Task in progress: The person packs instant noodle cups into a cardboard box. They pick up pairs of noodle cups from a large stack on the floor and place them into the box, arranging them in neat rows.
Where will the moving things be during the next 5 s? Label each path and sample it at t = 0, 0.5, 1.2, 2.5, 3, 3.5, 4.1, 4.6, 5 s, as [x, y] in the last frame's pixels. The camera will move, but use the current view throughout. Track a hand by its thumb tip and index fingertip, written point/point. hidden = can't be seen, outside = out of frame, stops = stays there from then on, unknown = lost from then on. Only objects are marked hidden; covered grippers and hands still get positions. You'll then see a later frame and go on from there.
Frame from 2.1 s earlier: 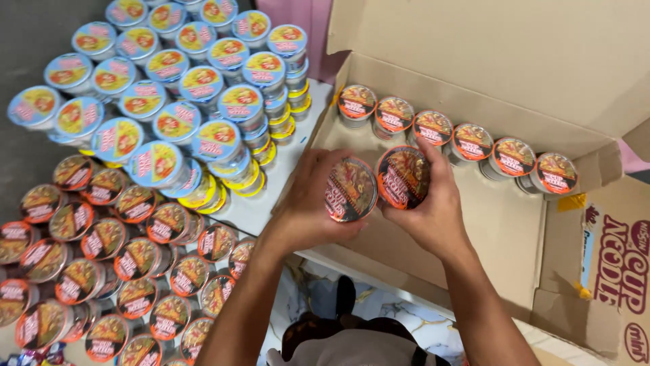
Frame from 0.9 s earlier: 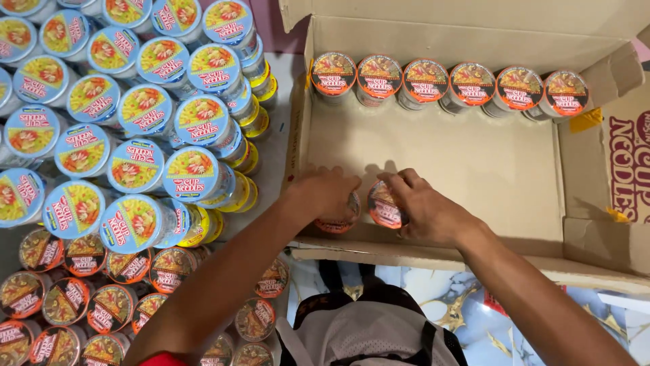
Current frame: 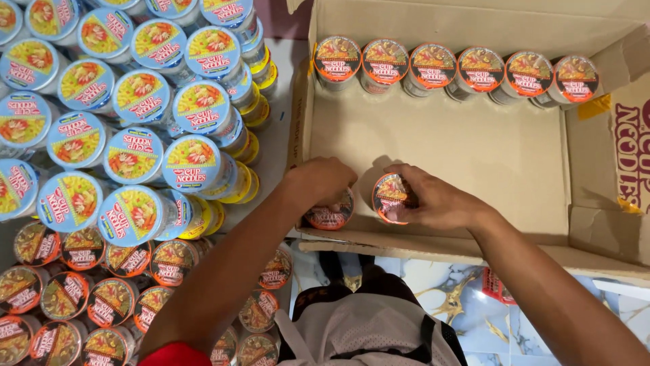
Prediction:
orange and black lidded noodle cup: [394, 197] [383, 208] [377, 211] hidden hidden [370, 211] stops
orange and black lidded noodle cup: [155, 308] [155, 308] [155, 308] [155, 308] [155, 308] [155, 308] [129, 319] [135, 309] [139, 314]
orange and black lidded noodle cup: [174, 262] [174, 262] [174, 262] [174, 262] [174, 262] [174, 262] [148, 275] [155, 262] [164, 255]
left hand: [331, 211]/[343, 191] [328, 214]/[347, 190] [327, 225]/[345, 194] [440, 277]/[387, 212] [339, 275]/[313, 247] [163, 347]/[130, 346] [158, 331]/[132, 313] [160, 319]/[141, 304] [167, 312]/[132, 314]
right hand: [389, 221]/[383, 176] [380, 213]/[370, 186] [375, 218]/[364, 192] [427, 175]/[400, 207] [343, 207]/[249, 250] [212, 303]/[194, 276] [168, 297]/[135, 281] [174, 289]/[144, 291] [176, 278]/[154, 258]

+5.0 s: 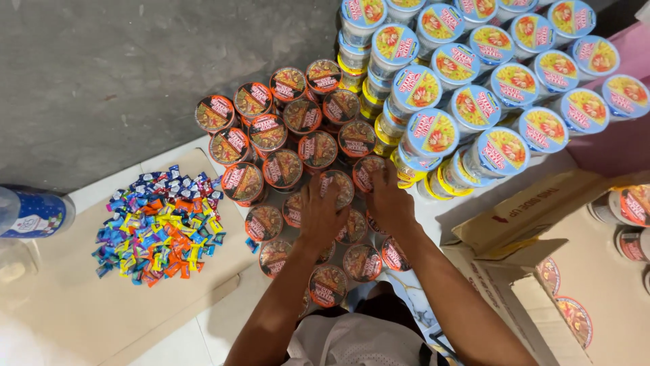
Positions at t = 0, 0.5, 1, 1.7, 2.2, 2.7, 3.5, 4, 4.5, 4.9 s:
orange and black lidded noodle cup: [334, 189] [328, 197] [407, 227] [641, 333] outside outside outside outside outside outside
orange and black lidded noodle cup: [371, 174] [370, 180] [472, 216] outside outside outside outside stops
left hand: [347, 208]/[338, 186] [347, 209]/[312, 176] [434, 249]/[417, 225] outside/[640, 346] outside outside outside outside [605, 356]/[634, 358] [567, 352]/[597, 357]
right hand: [368, 196]/[376, 171] [354, 204]/[387, 172] [440, 245]/[471, 230] [626, 357]/outside outside outside outside outside outside outside

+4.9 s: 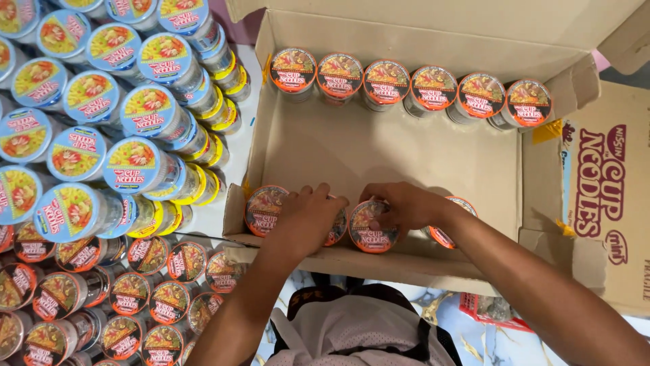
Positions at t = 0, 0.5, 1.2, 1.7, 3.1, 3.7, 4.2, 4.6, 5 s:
orange and black lidded noodle cup: [452, 223] [452, 223] [452, 223] [449, 218] [428, 230] [415, 234] stops
left hand: [322, 224]/[342, 203] [321, 229]/[340, 205] [355, 224]/[361, 186] [401, 227]/[405, 199] [390, 231]/[405, 202] [377, 242]/[390, 226] [245, 293]/[237, 305] outside outside
right hand: [370, 225]/[363, 204] [369, 228]/[366, 209] [424, 197]/[423, 174] [439, 236]/[452, 191] [425, 240]/[414, 209] [411, 242]/[396, 207] [255, 282]/[244, 267] [103, 356]/[87, 333] outside

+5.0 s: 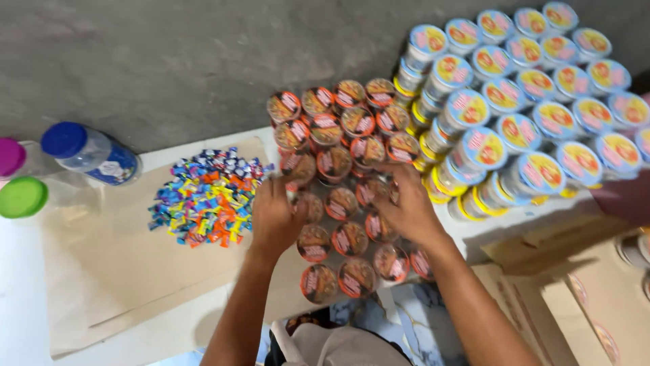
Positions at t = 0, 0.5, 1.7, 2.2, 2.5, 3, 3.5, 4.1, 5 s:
orange and black lidded noodle cup: [297, 168] [293, 165] [329, 171] [450, 214] [546, 267] outside outside outside outside
orange and black lidded noodle cup: [334, 162] [331, 160] [386, 174] [522, 246] [641, 330] outside outside outside outside
left hand: [305, 198]/[292, 177] [302, 186]/[273, 156] [360, 192]/[320, 146] [475, 255]/[453, 181] [570, 327]/[567, 233] outside outside outside outside
right hand: [373, 194]/[381, 168] [327, 184]/[340, 144] [366, 194]/[404, 141] [486, 263]/[564, 219] [585, 334]/outside outside outside outside outside

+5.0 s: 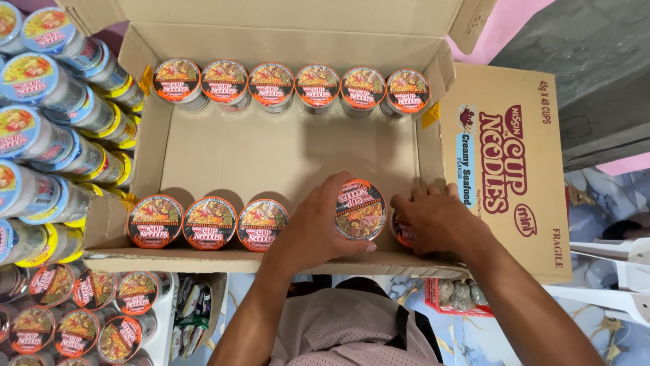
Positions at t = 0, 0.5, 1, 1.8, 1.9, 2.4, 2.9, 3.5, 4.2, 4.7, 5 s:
orange and black lidded noodle cup: [312, 218] [312, 218] [312, 218] [312, 218] [312, 218] [312, 218] [312, 218] [312, 218] [319, 229] stops
orange and black lidded noodle cup: [359, 211] [359, 213] [366, 226] [384, 210] [387, 213] [405, 223] [424, 222] [411, 230] stops
orange and black lidded noodle cup: [409, 224] [405, 169] [410, 164] [410, 164] [410, 164] [410, 164] [419, 162] [398, 160] [376, 200] [363, 221] [364, 224]
left hand: [371, 250]/[348, 175] [372, 256]/[355, 177] [371, 267]/[382, 191] [379, 222]/[375, 175] [381, 217]/[381, 181] [391, 225]/[401, 195] [415, 216]/[427, 200] [349, 218]/[350, 191] [323, 235]/[341, 210] [319, 236]/[332, 212] [320, 234]/[334, 210]
right hand: [420, 254]/[397, 208] [414, 198]/[398, 145] [379, 227]/[354, 173] [402, 201]/[410, 198] [400, 210]/[397, 178] [423, 193]/[428, 179] [429, 186]/[422, 151] [396, 188]/[392, 137] [373, 224]/[379, 167] [363, 243]/[356, 194] [366, 248]/[351, 201]

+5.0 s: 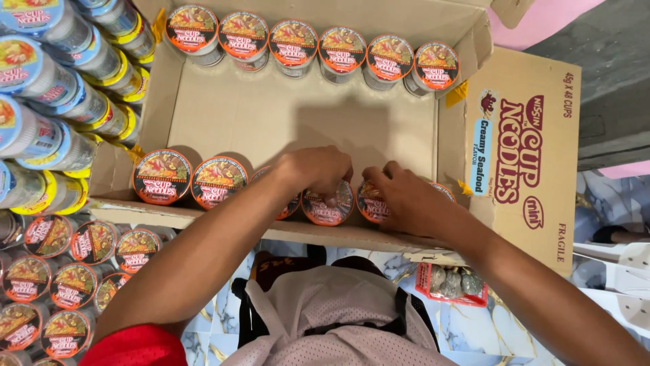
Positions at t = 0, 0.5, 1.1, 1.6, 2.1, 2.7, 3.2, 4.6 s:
orange and black lidded noodle cup: [435, 202] [435, 202] [436, 206] [434, 207] [432, 208] [420, 225] hidden hidden
left hand: [329, 206]/[345, 183] [327, 207]/[343, 182] [399, 209]/[398, 169] [391, 229]/[398, 187] [390, 228]/[396, 182] [352, 147]/[352, 109] [55, 220]/[36, 193] outside
right hand: [377, 224]/[365, 175] [386, 226]/[361, 184] [419, 193]/[404, 175] [425, 189]/[421, 180] [425, 193]/[420, 185] [362, 157]/[362, 111] [81, 205]/[32, 160] outside

